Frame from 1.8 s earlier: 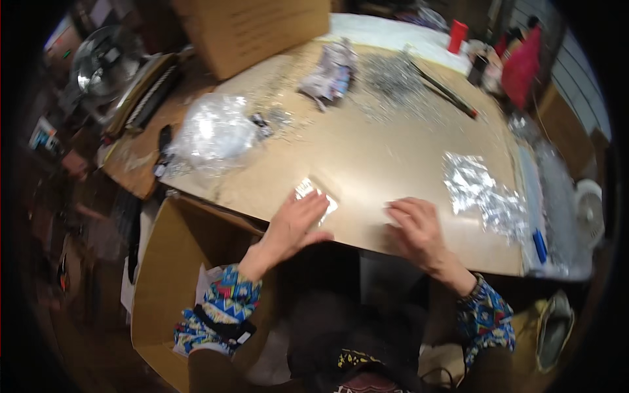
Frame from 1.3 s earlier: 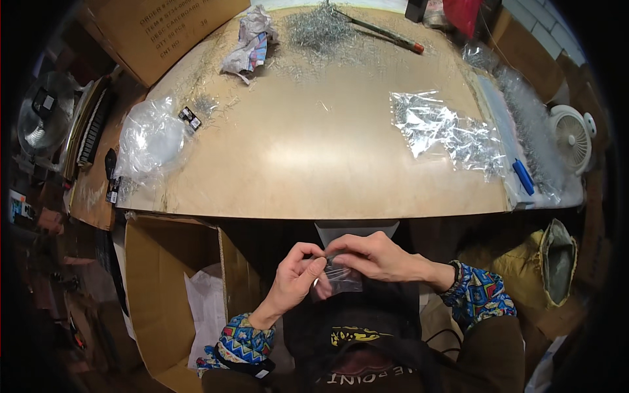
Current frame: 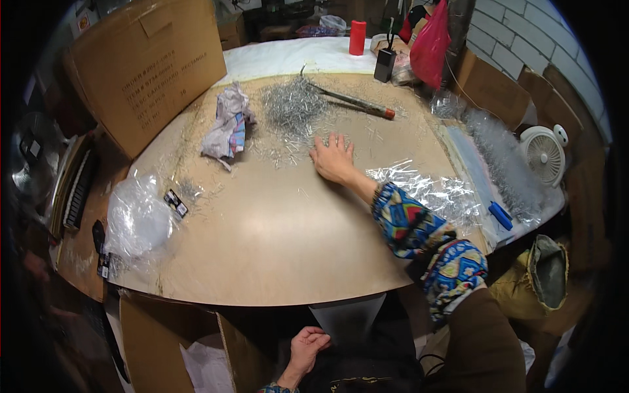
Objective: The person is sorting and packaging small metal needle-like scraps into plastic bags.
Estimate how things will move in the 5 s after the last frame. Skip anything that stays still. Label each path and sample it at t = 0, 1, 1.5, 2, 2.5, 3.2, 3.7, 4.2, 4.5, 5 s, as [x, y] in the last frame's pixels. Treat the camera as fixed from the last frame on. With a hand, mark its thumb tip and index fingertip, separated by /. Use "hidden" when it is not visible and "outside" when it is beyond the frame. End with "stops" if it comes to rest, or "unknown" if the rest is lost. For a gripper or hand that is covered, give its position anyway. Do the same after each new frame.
small clear plastic bag: hidden hidden hidden [343, 346] [342, 346] [344, 352] [338, 329] [367, 257] [382, 199] hidden
stack of filled plastic bags: [432, 195] [432, 195] [432, 195] [432, 195] [432, 195] [432, 195] [432, 195] [432, 195] [432, 195] [417, 202]
small batch of metal needles: hidden [316, 209] [312, 205] [340, 314] [342, 346] [344, 353] [340, 330] [367, 259] [379, 200] hidden
left hand: [325, 336]/[322, 331] [324, 334]/[332, 334] [335, 339]/[349, 330] [344, 349]/[349, 345] [349, 354]/[351, 343] [347, 361]/[353, 340] [346, 339]/[348, 313] [328, 336]/[330, 315] [322, 324]/[327, 304] [362, 218]/[358, 164]
right hand: [313, 152]/[319, 137] [301, 181]/[302, 160] [307, 206]/[308, 177] [345, 316]/[336, 294] [349, 341]/[344, 331] [365, 365]/[350, 349] [360, 330]/[352, 302] [373, 243]/[382, 245] [388, 189]/[393, 197] [459, 191]/[473, 186]

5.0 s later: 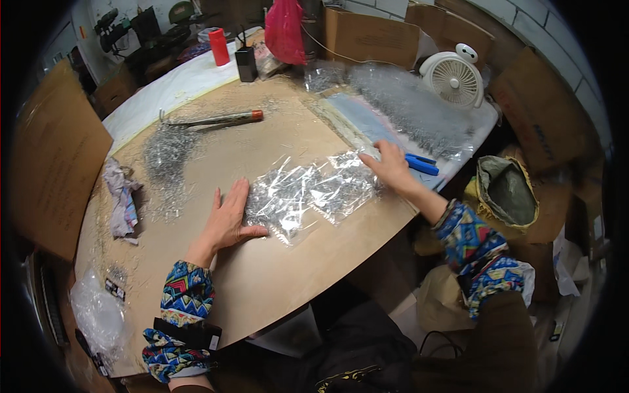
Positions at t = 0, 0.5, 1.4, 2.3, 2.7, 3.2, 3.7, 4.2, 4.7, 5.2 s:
stack of filled plastic bags: [313, 194] [343, 183] [318, 193] [331, 107] [323, 82] [332, 81] [334, 85] [342, 83] [337, 79] [325, 78]
left hand: [267, 232]/[242, 181] [328, 220]/[319, 151] [309, 214]/[302, 161] [326, 125]/[318, 101] [319, 94]/[306, 78] [322, 96]/[306, 74] [321, 96]/[303, 74] [333, 104]/[317, 67] [332, 98]/[308, 64] [314, 135]/[294, 119]
right hand: [361, 159]/[377, 145] [344, 167]/[345, 161] [333, 205]/[313, 176] [349, 120]/[322, 99] [337, 79]/[311, 72] [339, 73]/[327, 55] [352, 106]/[355, 112] [354, 97]/[357, 102] [337, 103]/[345, 100] [325, 108]/[325, 100]

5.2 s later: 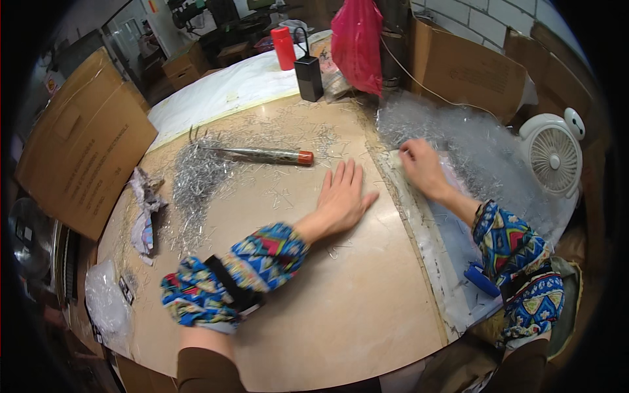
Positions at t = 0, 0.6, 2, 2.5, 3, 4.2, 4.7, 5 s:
hand rake with red-tipped handle: [258, 155] [244, 176] [193, 167] [195, 256] [113, 191] [93, 160] [96, 166] [97, 170]
crumpled printed paper: [145, 211] [145, 211] [180, 228] [166, 238] [81, 136] [68, 185] [79, 173] [91, 173]
tangled clump of metal needles: [199, 173] [199, 173] [182, 219] [189, 249] [128, 121] [101, 175] [133, 128] [113, 171]
left hand: [374, 194]/[356, 165] [204, 202]/[185, 183] [183, 236]/[180, 219] [173, 241]/[172, 219] [84, 161]/[88, 143] [75, 190]/[67, 175] [86, 179]/[76, 161] [81, 179]/[85, 158]
right hand: [398, 159]/[400, 146] [284, 191]/[275, 183] [183, 37]/[210, 92] [138, 180]/[175, 192] unknown

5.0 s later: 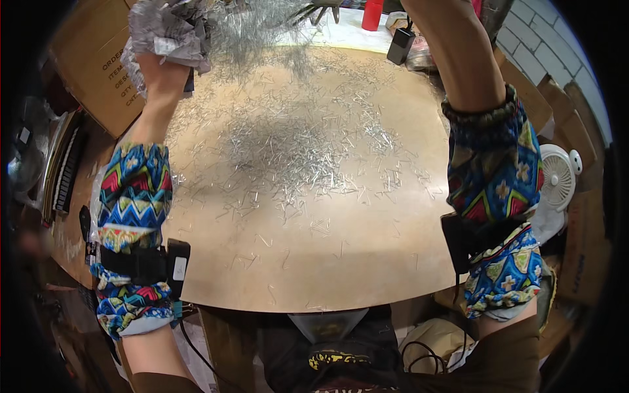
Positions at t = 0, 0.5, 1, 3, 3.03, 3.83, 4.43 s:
hand rake with red-tipped handle: [329, 3] [328, 16] [330, 75] stops
crumpled printed paper: [167, 37] [210, 63] [209, 104] stops
tangled clump of metal needles: [251, 28] [270, 63] [267, 78] stops
left hand: [160, 35]/[168, 19] [225, 62]/[214, 57] [218, 126]/[218, 123] [332, 273]/[327, 241] [337, 276]/[333, 243] [166, 236]/[154, 223] [288, 337]/[287, 327]

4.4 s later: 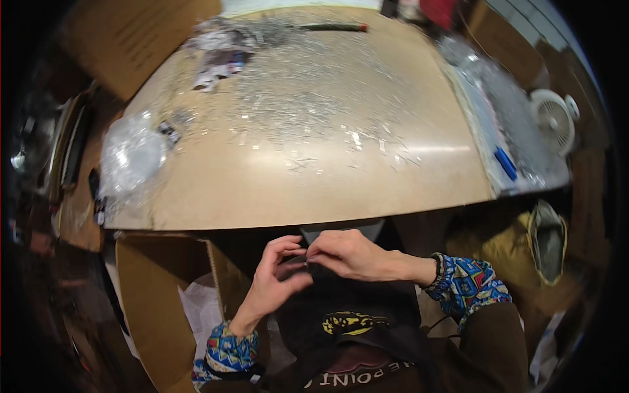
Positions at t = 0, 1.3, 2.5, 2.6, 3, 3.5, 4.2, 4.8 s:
small clear plastic bag: [298, 264] [353, 313] [343, 291] [344, 289] [339, 285] [338, 283] [333, 275] [340, 285]
left hand: [303, 262]/[302, 251] [333, 304]/[334, 300] [320, 285]/[321, 281] [321, 286]/[321, 282] [322, 286]/[323, 281] [323, 286]/[324, 281] [321, 270]/[315, 263] [317, 270]/[330, 265]
right hand: [315, 261]/[312, 254] [357, 303]/[353, 299] [362, 287]/[359, 284] [364, 287]/[354, 283] [363, 287]/[348, 282] [364, 287]/[351, 285] [298, 184]/[294, 168] [361, 146]/[356, 128]

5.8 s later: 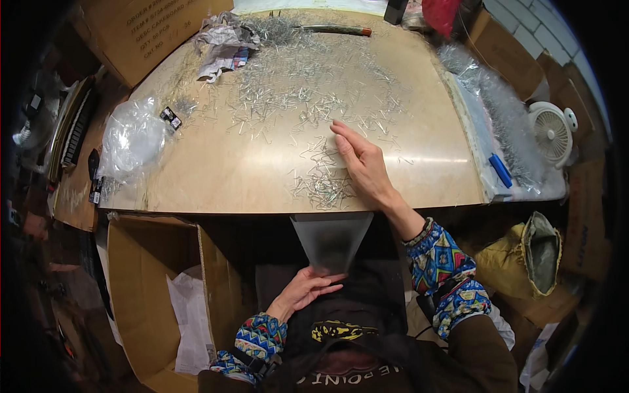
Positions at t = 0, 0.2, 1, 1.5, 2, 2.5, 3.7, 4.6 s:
small clear plastic bag: [331, 279] [329, 278] [326, 276] [332, 281] [317, 284] [401, 177] hidden hidden
small batch of metal needles: [324, 183] [316, 200] [327, 273] [332, 281] [317, 284] [400, 179] hidden hidden
left hand: [329, 279]/[337, 267] [329, 278]/[336, 269] [329, 283]/[333, 269] [329, 289]/[337, 272] [319, 293]/[329, 273] [245, 166]/[243, 153] [185, 157]/[171, 149] [313, 292]/[312, 286]
right hand: [335, 140]/[331, 122] [290, 196]/[283, 169] [341, 266]/[337, 257] [343, 255]/[341, 244] [336, 287]/[331, 244] [419, 164]/[417, 164] [370, 167]/[374, 143] [350, 292]/[348, 289]

